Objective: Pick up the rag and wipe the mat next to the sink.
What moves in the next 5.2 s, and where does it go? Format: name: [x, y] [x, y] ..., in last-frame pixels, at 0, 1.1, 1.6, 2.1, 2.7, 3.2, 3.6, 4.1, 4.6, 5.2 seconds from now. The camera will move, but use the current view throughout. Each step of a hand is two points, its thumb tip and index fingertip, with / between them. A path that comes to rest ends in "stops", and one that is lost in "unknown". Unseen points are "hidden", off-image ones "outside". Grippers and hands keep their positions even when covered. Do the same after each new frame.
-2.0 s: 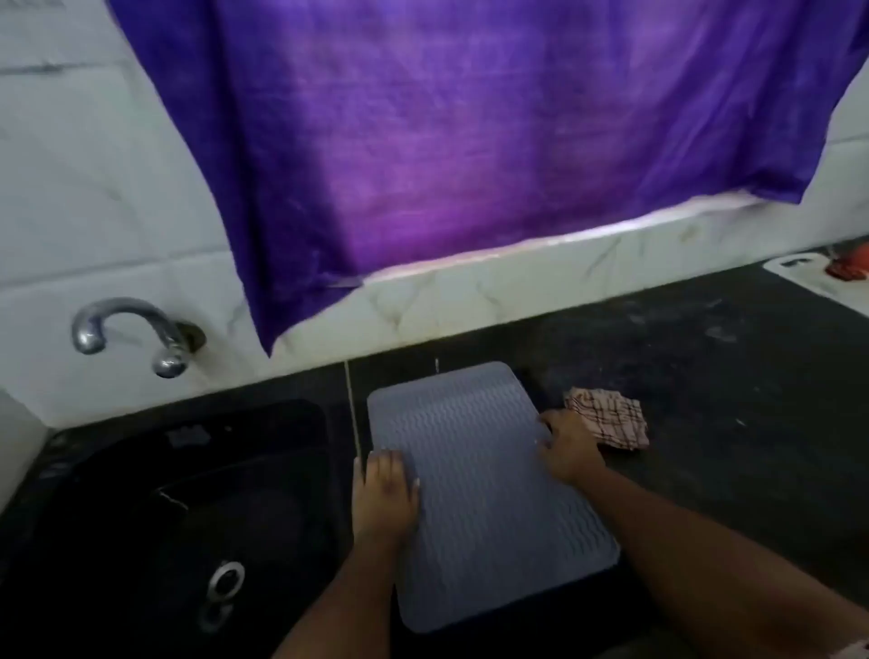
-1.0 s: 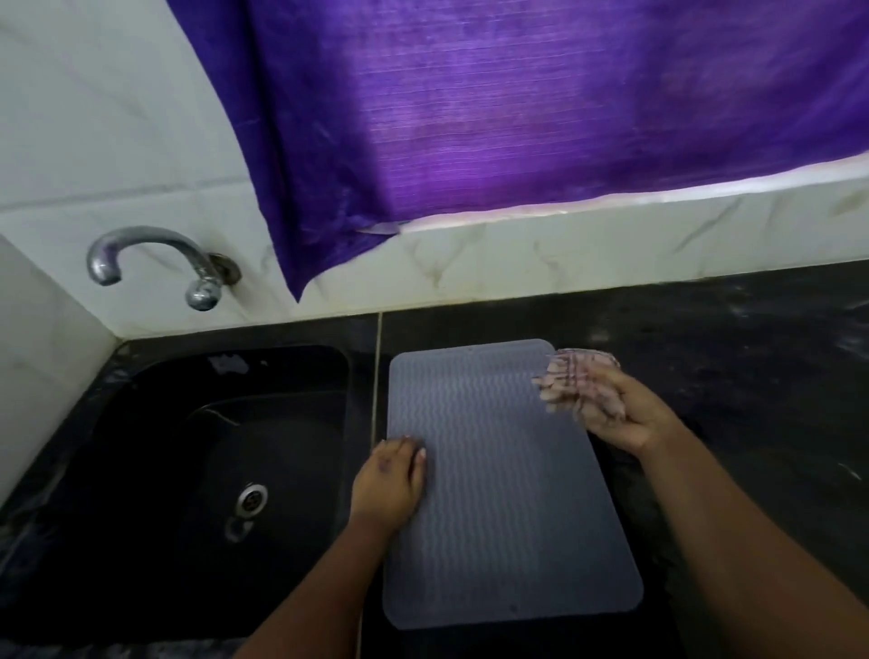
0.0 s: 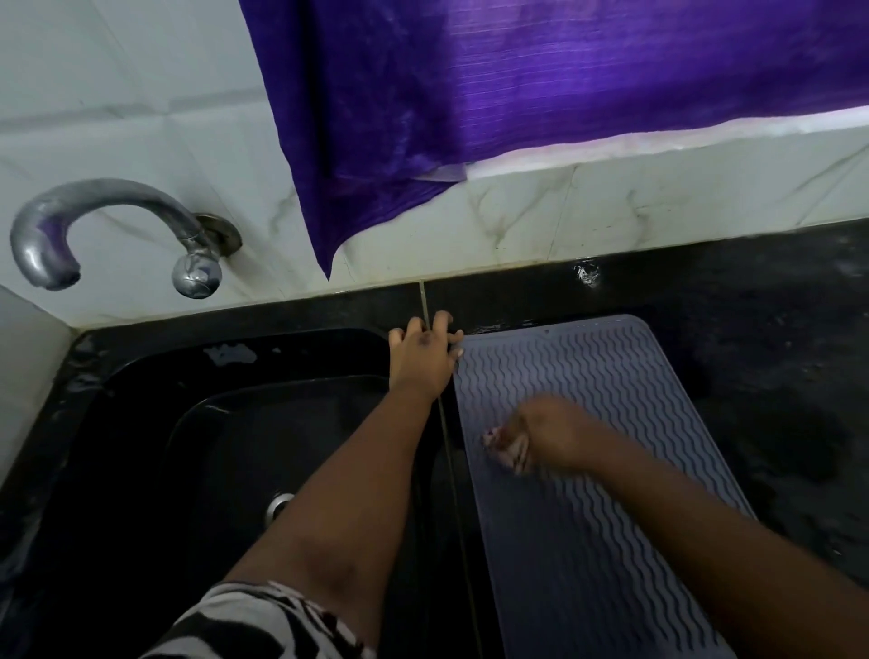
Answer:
pink checkered rag: [509, 448] [526, 522] [519, 507] [538, 588] outside [662, 549] [522, 339] [547, 436] [524, 426] [542, 436]
left hand: [456, 343]/[445, 318] [475, 362]/[465, 355] [486, 424]/[470, 380] [488, 433]/[478, 404] [498, 475]/[475, 417] [531, 497]/[458, 394] [500, 460]/[469, 345] [498, 468]/[467, 343] [503, 473]/[467, 344] [506, 469]/[465, 342]
right hand: [502, 435]/[498, 437] [509, 564]/[500, 504] [497, 546]/[482, 486] [544, 606]/[517, 547] outside [659, 516]/[634, 486] [499, 360]/[491, 329] [539, 434]/[526, 427] [524, 434]/[519, 415] [520, 439]/[520, 425]

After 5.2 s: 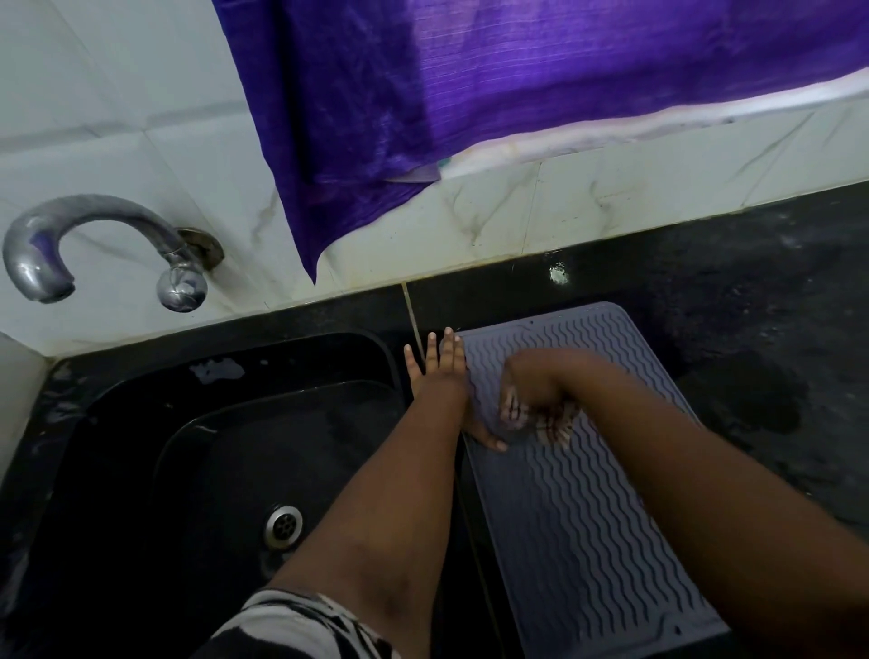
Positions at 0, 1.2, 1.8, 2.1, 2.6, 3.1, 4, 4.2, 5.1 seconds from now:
pink checkered rag: [535, 413] [546, 489] [540, 504] [617, 652] [593, 589] [701, 600] [511, 346] [535, 408] [558, 472]
left hand: [502, 451]/[452, 335] [480, 385]/[457, 333] [491, 410]/[473, 372] [497, 411]/[472, 373] [520, 503]/[510, 457] [525, 527]/[510, 483] [522, 452]/[479, 344] [502, 450]/[474, 343] [515, 457]/[482, 348]
right hand: [514, 418]/[513, 407] [543, 516]/[529, 480] [553, 523]/[536, 491] outside/[579, 648] [588, 653]/[554, 581] [703, 613]/[657, 550] [493, 370]/[485, 336] [519, 448]/[515, 395] [560, 476]/[547, 461]

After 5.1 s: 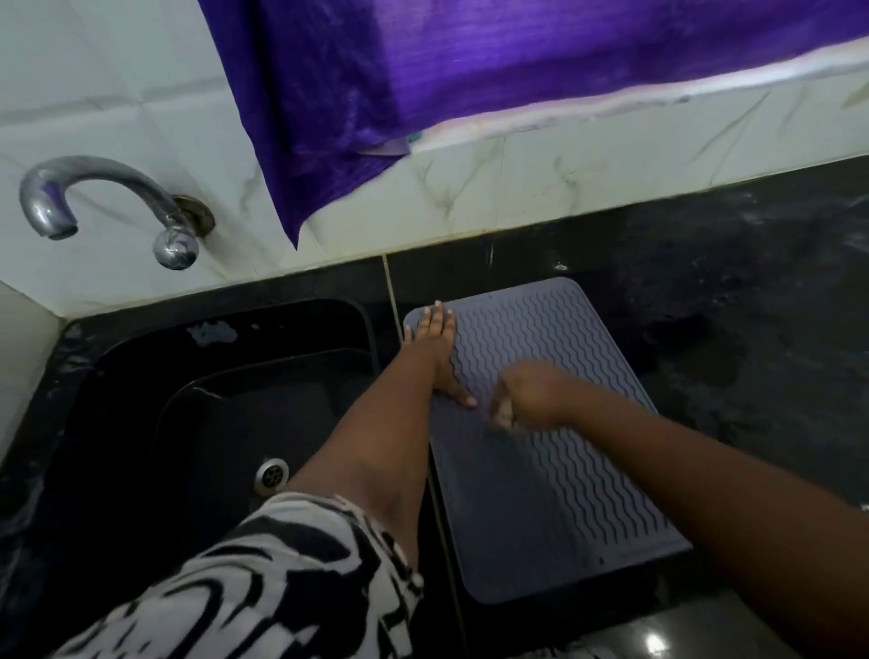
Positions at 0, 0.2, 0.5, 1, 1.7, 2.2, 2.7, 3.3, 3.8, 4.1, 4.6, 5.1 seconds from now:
pink checkered rag: [504, 410] [486, 378] [544, 500] [526, 451] [596, 571] [570, 400] [490, 303] [473, 315] [509, 391] [509, 381] [497, 391] [543, 499]
left hand: [473, 404]/[449, 309] [475, 405]/[467, 343] [472, 398]/[463, 344] [478, 423]/[471, 393] [477, 445]/[460, 408] [498, 394]/[463, 353] [481, 400]/[460, 304] [479, 398]/[464, 306] [469, 401]/[456, 302] [469, 399]/[458, 302] [468, 395]/[479, 334] [496, 389]/[486, 353]
right hand: [503, 412]/[496, 402] [486, 392]/[484, 369] [533, 517]/[525, 483] [513, 492]/[496, 441] [591, 622]/[571, 556] [561, 392]/[549, 391] [470, 320]/[469, 297] [477, 324]/[479, 310] [508, 391]/[503, 380] [498, 424]/[485, 370] [492, 428]/[476, 382] [561, 498]/[535, 491]

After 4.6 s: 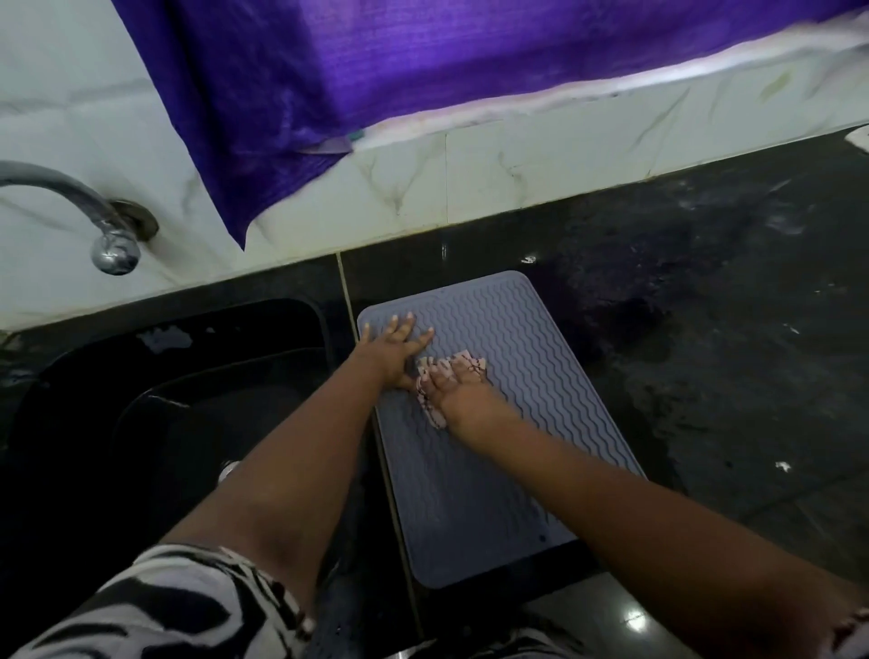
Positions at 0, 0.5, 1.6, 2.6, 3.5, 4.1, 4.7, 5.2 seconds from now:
pink checkered rag: [447, 379] [485, 477] [501, 327] [438, 330] [511, 463] [546, 513] [601, 476] [451, 273]
left hand: [422, 386]/[431, 326] [446, 377]/[437, 344] [451, 393]/[411, 314] [433, 399]/[417, 303] [467, 406]/[454, 348] [494, 441]/[470, 402] [455, 394]/[458, 390] [470, 383]/[434, 294]
right hand: [442, 414]/[428, 372] [500, 475]/[478, 471] [482, 313]/[477, 304] [440, 342]/[438, 318] [497, 487]/[491, 452] [548, 558]/[518, 499] [609, 482]/[573, 451] [454, 283]/[445, 268]

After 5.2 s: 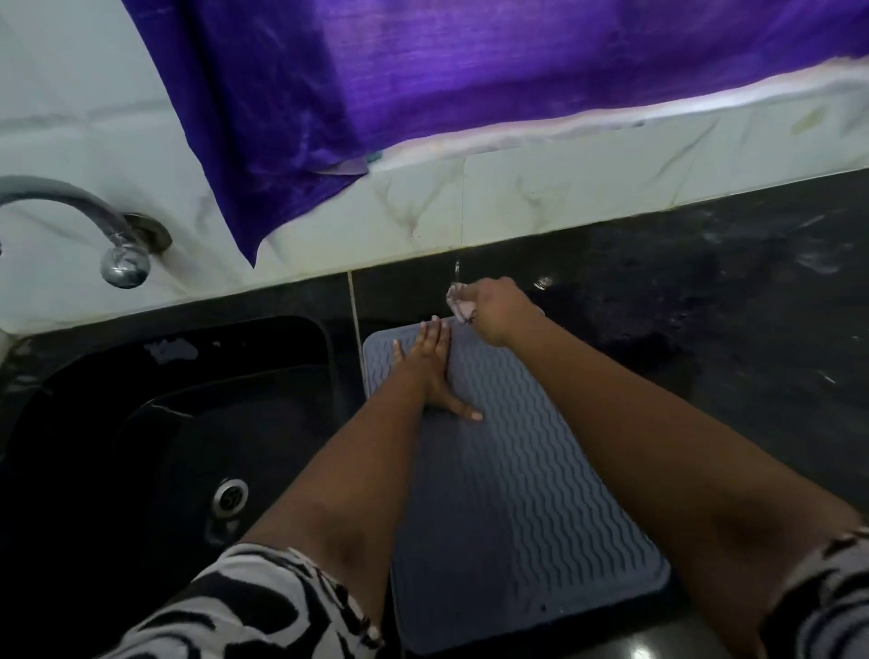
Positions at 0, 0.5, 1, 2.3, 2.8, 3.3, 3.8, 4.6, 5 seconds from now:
pink checkered rag: [463, 302] [496, 422] [481, 345] [515, 463] [586, 635] [636, 562] [532, 382] [505, 417] [490, 352]
left hand: [477, 418]/[445, 321] [473, 415]/[441, 318] [461, 421]/[444, 320] [490, 454]/[489, 401] [493, 488]/[480, 441] [489, 477]/[467, 429] [483, 391]/[460, 370] [466, 416]/[453, 315] [466, 416]/[452, 317]
right hand: [465, 313]/[457, 296] [485, 425]/[489, 417] [459, 378]/[466, 336] [512, 486]/[507, 459] outside/[552, 620] [648, 574]/[602, 519] [521, 379]/[510, 365] [511, 428]/[511, 412] [482, 388]/[473, 347]

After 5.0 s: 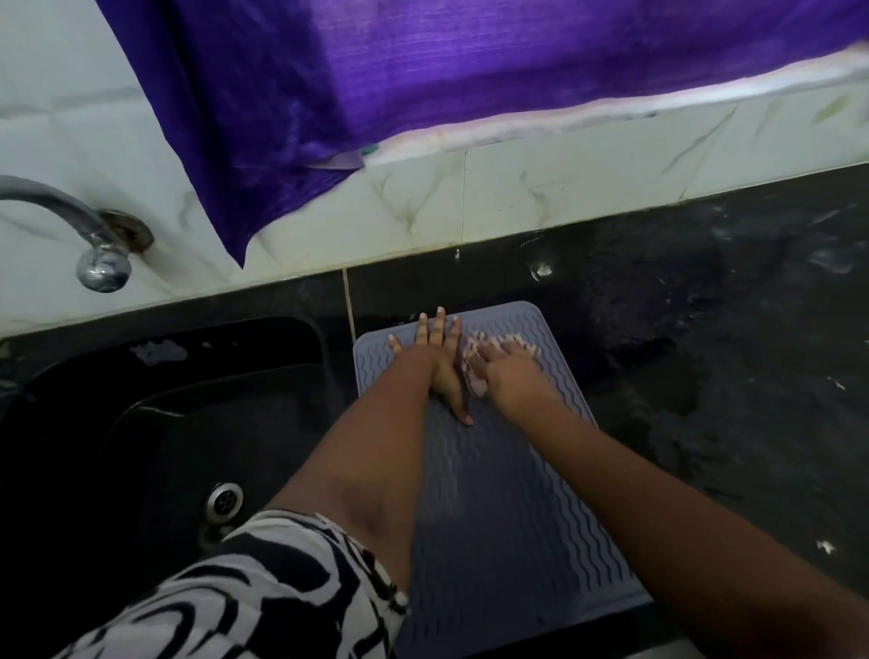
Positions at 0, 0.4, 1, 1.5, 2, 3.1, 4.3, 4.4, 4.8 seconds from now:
pink checkered rag: [492, 356] [528, 445] [577, 568] [583, 557] [719, 628] [527, 370] [533, 385] [542, 426] [566, 523]
left hand: [467, 424]/[452, 319] [472, 422]/[471, 318] [500, 441]/[485, 372] [527, 486]/[490, 435] [505, 460]/[489, 447] [501, 412]/[475, 315] [496, 414]/[484, 347] [497, 411]/[484, 349] [508, 413]/[510, 371]
right hand: [483, 394]/[474, 350] [539, 449]/[527, 439] [572, 614]/[544, 546] [586, 609]/[547, 539] [720, 629]/[685, 581] [506, 393]/[510, 357] [511, 418]/[506, 389] [523, 454]/[516, 413] [573, 527]/[550, 504]

